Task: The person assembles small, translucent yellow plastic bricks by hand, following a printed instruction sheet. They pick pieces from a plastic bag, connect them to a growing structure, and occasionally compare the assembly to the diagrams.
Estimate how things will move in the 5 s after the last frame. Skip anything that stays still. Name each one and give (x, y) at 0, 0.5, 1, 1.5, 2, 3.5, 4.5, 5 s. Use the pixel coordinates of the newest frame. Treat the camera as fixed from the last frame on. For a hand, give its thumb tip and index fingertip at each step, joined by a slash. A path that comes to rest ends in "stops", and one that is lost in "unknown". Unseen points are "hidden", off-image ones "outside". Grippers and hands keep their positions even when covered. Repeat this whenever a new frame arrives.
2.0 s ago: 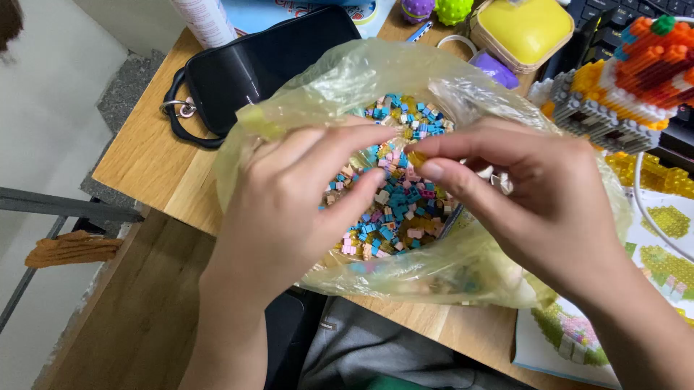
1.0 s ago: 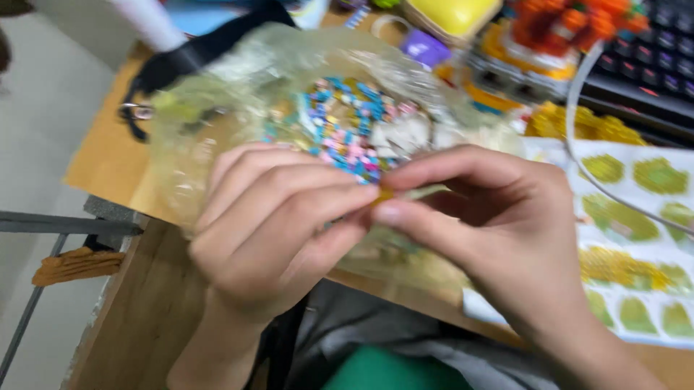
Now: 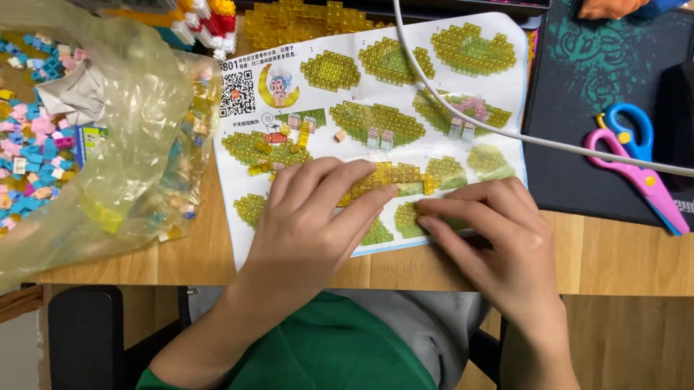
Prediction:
small translucent yellow brick: (418, 211) (405, 193) (403, 191) hidden hidden hidden hidden hidden
left hand: (378, 199)/(387, 189) (365, 190)/(379, 190) (370, 190)/(381, 191) (372, 190)/(386, 190) (382, 197)/(402, 188) (380, 198)/(397, 194) (253, 227)/(240, 226) (238, 196)/(234, 176)
right hand: (424, 218)/(424, 202) (417, 199)/(418, 186) (418, 195)/(416, 181) (415, 203)/(410, 191) (414, 209)/(411, 188) (418, 208)/(415, 190) (427, 220)/(437, 216) (351, 214)/(344, 198)

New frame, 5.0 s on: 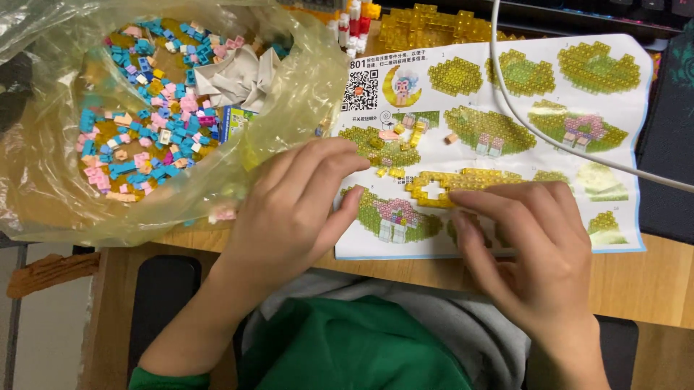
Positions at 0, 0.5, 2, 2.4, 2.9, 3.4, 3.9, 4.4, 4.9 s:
small translucent yellow brick: hidden hidden hidden hidden hidden hidden (138, 156) (74, 170) (92, 145)
left hand: (359, 185)/(361, 165) (363, 172)/(366, 156) (88, 184)/(86, 140) (140, 180)/(125, 176) (118, 170)/(128, 174) (137, 165)/(137, 180) (125, 165)/(118, 164) (70, 170)/(57, 163) (85, 157)/(75, 140)
right hand: (463, 215)/(460, 198) (426, 160)/(424, 145) (175, 181)/(164, 173) (174, 161)/(176, 160) (178, 167)/(171, 169) (175, 173)/(171, 171) (157, 165)/(166, 162) (70, 161)/(78, 154) (90, 146)/(90, 131)

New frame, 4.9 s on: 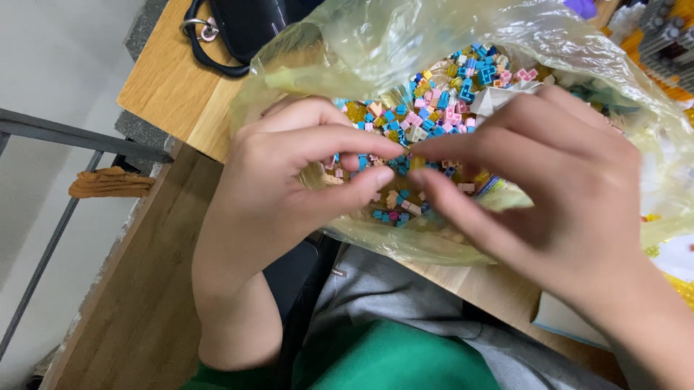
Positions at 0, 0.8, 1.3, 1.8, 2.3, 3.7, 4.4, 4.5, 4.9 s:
small translucent yellow brick: hidden hidden hidden (417, 185) (419, 160) (390, 180) (376, 154) (377, 155) (370, 156)
left hand: (387, 167)/(398, 152) (376, 185)/(377, 188) (401, 179)/(421, 182) (399, 184)/(405, 197) (417, 173)/(415, 170) (388, 187)/(390, 189) (372, 162)/(375, 159) (374, 160)/(376, 167) (370, 165)/(363, 171)
right hand: (419, 165)/(415, 146) (403, 188)/(394, 180) (419, 175)/(421, 160) (422, 187)/(434, 166) (419, 156)/(437, 149) (439, 185)/(490, 106) (432, 197)/(404, 186) (418, 217)/(420, 207) (380, 199)/(391, 182)

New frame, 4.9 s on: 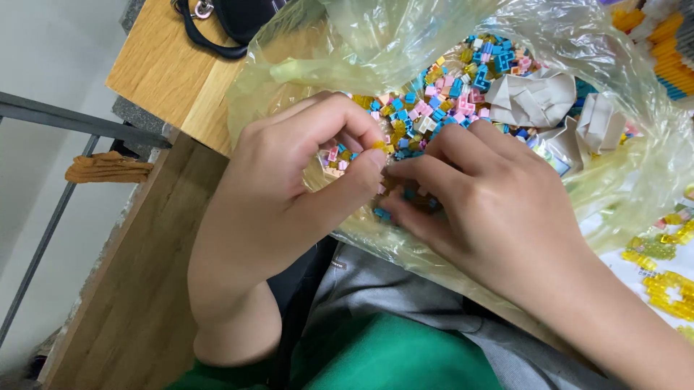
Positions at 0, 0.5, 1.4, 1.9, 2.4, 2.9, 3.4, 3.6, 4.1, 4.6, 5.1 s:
small translucent yellow brick: (378, 147) (373, 145) (367, 168) (368, 176) (364, 139) (368, 143) (358, 165) (359, 164) (349, 131) (336, 133) (341, 148)
small translucent yellow brick: hidden hidden hidden hidden (399, 186) (397, 182) (421, 166) (421, 168) hidden hidden hidden
left hand: (378, 158)/(370, 163) (368, 155)/(368, 165) (362, 174)/(376, 181) (356, 179)/(376, 180) (358, 140)/(363, 157) (356, 143)/(357, 163) (335, 165)/(374, 176) (339, 163)/(372, 173) (333, 136)/(343, 153) (323, 139)/(333, 157) (326, 153)/(346, 160)
right hand: (386, 192)/(398, 174) (367, 181)/(391, 179) (413, 155)/(419, 146) (413, 170)/(435, 166) (420, 188)/(422, 184) (394, 186)/(394, 180) (419, 175)/(438, 145) (417, 180)/(436, 147) (381, 178)/(390, 171) (357, 151)/(388, 152) (419, 161)/(424, 141)

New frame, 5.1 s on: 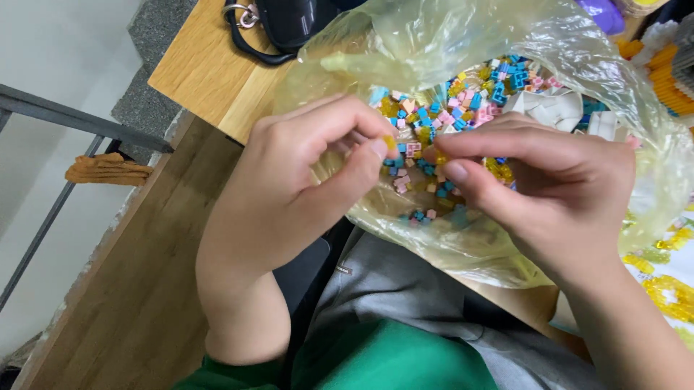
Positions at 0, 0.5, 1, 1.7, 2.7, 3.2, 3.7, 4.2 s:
small translucent yellow brick: (388, 143) (417, 173) (383, 126) (369, 145) (377, 148) (381, 150) (509, 250) outside
small translucent yellow brick: (441, 159) (463, 179) hidden hidden hidden hidden hidden hidden
small translucent yellow brick: hidden hidden hidden hidden hidden (448, 179) outside outside
left hand: (381, 144)/(387, 156) (410, 171)/(420, 187) (372, 128)/(376, 144) (359, 146)/(349, 173) (356, 151)/(341, 178) (371, 153)/(369, 160) (510, 263)/(489, 253) outside
right hand: (446, 162)/(450, 144) (469, 186)/(469, 161) (432, 196)/(422, 185) (421, 136)/(412, 115) (388, 113)/(399, 97) (461, 177)/(448, 166) outside outside

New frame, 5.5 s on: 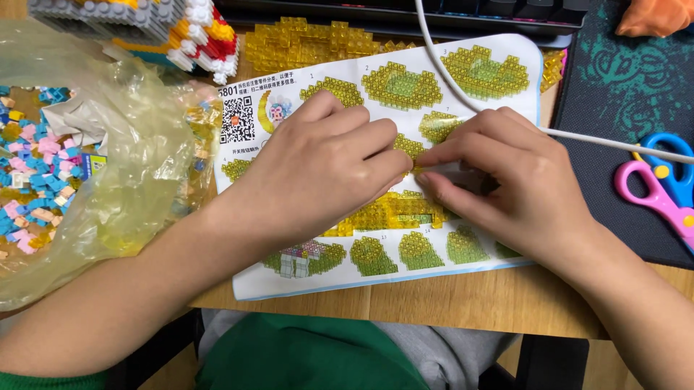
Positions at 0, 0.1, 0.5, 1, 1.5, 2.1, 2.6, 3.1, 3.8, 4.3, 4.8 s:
small translucent yellow brick: (418, 170) (425, 166) (427, 167) (414, 173) (445, 168) (442, 174) (432, 167) (431, 159) (409, 168) stops
left hand: (384, 145)/(373, 169) (404, 166)/(381, 163) (394, 174)/(379, 156) (400, 172)/(379, 161) (433, 164)/(441, 141) (432, 173)/(440, 154) (431, 161)/(414, 161) (411, 149)/(384, 154) (407, 173)/(390, 164) stops
right hand: (424, 177)/(421, 159) (430, 172)/(433, 160) (435, 172)/(431, 163) (420, 182)/(415, 163) (459, 172)/(441, 150) (455, 176)/(445, 160) (434, 168)/(442, 156) (437, 163)/(436, 150) (421, 170)/(418, 153) stops

